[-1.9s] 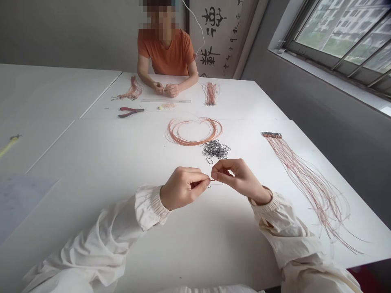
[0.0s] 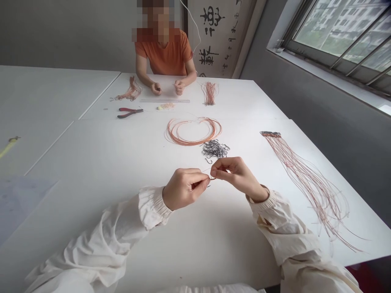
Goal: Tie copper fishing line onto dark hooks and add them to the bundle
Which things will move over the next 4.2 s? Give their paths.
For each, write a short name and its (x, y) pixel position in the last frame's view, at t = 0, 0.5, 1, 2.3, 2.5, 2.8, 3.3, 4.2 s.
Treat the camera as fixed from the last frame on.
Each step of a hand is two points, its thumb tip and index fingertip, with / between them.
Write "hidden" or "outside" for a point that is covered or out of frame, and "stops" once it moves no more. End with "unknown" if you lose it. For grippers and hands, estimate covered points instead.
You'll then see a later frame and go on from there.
dark fishing hook with copper line: (210, 181) (205, 168) (207, 170) (198, 156) (206, 173) (205, 173) (206, 175) (200, 171)
left hand: (209, 181)/(205, 193) (203, 170)/(204, 175) (205, 162)/(208, 176) (195, 158)/(192, 170) (205, 171)/(196, 185) (204, 171)/(198, 184) (205, 174)/(200, 188) (199, 170)/(196, 184)
right hand: (212, 174)/(213, 178) (210, 171)/(211, 173) (213, 167)/(213, 170) (220, 164)/(216, 157) (212, 169)/(208, 167) (211, 170)/(212, 164) (212, 172)/(210, 175) (241, 145)/(240, 147)

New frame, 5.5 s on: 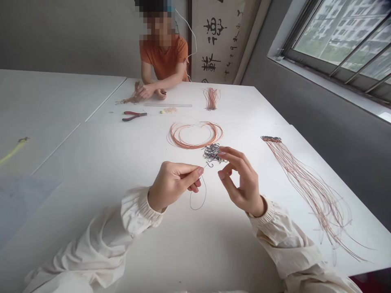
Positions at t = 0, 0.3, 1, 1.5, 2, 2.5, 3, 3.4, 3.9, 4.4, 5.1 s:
dark fishing hook with copper line: (202, 178) (204, 181) (203, 172) (203, 176) (204, 181) (209, 178) (204, 177) (206, 192) (209, 185) (209, 183) (208, 180)
left hand: (204, 173)/(204, 182) (206, 179)/(203, 191) (199, 177)/(200, 186) (204, 168)/(204, 177) (206, 169)/(206, 180) (207, 180)/(206, 189) (200, 178)/(196, 190) (211, 188)/(203, 201) (207, 179)/(208, 193) (206, 185)/(211, 186) (202, 183)/(210, 177)
right hand: (222, 175)/(219, 158) (211, 177)/(210, 182) (246, 155)/(244, 155) (210, 186)/(207, 188) (207, 192)/(210, 194) (223, 172)/(226, 180) (263, 168)/(262, 171) (212, 189)/(207, 192) (213, 183)/(214, 188) (216, 184)/(221, 189) (213, 181)/(217, 187)

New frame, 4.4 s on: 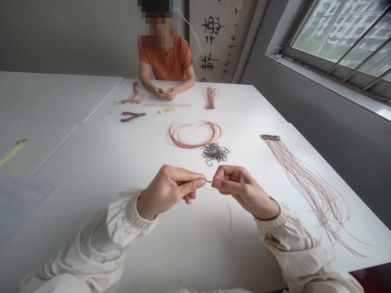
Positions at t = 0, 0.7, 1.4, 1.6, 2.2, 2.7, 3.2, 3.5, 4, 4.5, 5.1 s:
dark fishing hook with copper line: (208, 181) (207, 178) (205, 180) (206, 178) (209, 179) (206, 178) (207, 180) (206, 181) (208, 187) (207, 189) (208, 191)
left hand: (205, 184)/(210, 185) (201, 182)/(209, 176) (202, 178)/(204, 183) (201, 176)/(203, 181) (205, 179)/(210, 179) (201, 180)/(208, 177) (207, 185)/(210, 181) (202, 182)/(208, 184) (199, 187)/(208, 188) (202, 189)/(207, 196) (199, 191)/(204, 198)
right hand: (215, 183)/(221, 188) (212, 179)/(216, 186) (213, 187)/(210, 193) (212, 183)/(211, 188) (211, 180)/(214, 189) (213, 182)/(212, 186) (213, 180)/(212, 185) (213, 182)/(215, 189) (216, 194)/(216, 196) (208, 188)/(215, 197) (217, 197)/(221, 203)

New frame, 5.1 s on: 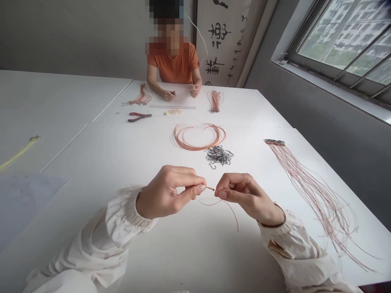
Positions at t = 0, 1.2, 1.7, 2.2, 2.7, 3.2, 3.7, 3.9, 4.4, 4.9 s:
copper line strand: hidden hidden hidden hidden hidden hidden hidden (206, 124) (197, 188) (165, 164)
left hand: (203, 189)/(207, 196) (243, 261)/(248, 269) (241, 232)/(243, 239) (237, 231)/(241, 237) (233, 238)/(240, 240) (230, 243)/(237, 244) (229, 243)/(236, 244) (230, 245)/(236, 245) (192, 168)/(201, 178) (190, 177)/(196, 172)

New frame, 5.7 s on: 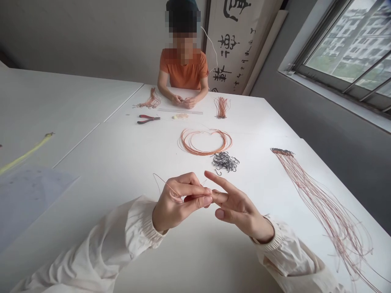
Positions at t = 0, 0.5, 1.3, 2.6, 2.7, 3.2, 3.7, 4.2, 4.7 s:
copper line strand: (159, 180) (177, 193) (182, 174) (155, 154) stops
left hand: (211, 200)/(216, 197) (217, 201)/(217, 209) (148, 136)/(151, 134) (206, 167)/(207, 168) (206, 167)/(207, 168) (207, 167)/(207, 169) (207, 167)/(207, 170) (203, 165)/(204, 168) (205, 172)/(208, 173)
right hand: (217, 213)/(207, 175) (215, 197)/(208, 177) (215, 178)/(211, 183) (226, 164)/(220, 163) (224, 165)/(219, 163) (225, 163)/(222, 163) (225, 163)/(223, 165) (218, 171)/(213, 171) (218, 169)/(214, 171)

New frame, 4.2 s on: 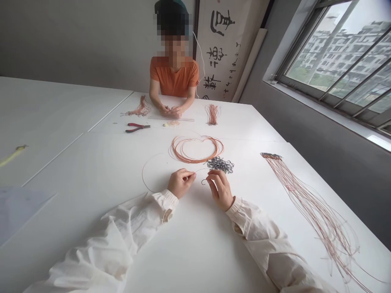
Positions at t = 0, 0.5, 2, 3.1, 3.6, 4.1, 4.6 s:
copper line strand: (144, 166) (144, 167) (144, 169) (143, 169) (181, 192) (217, 214) (206, 221)
dark fishing hook: (205, 181) (205, 180) (205, 181) (205, 180) (209, 175) (213, 170) (202, 178)
left hand: (196, 175)/(197, 177) (198, 182)/(201, 183) (204, 184)/(203, 189) unknown

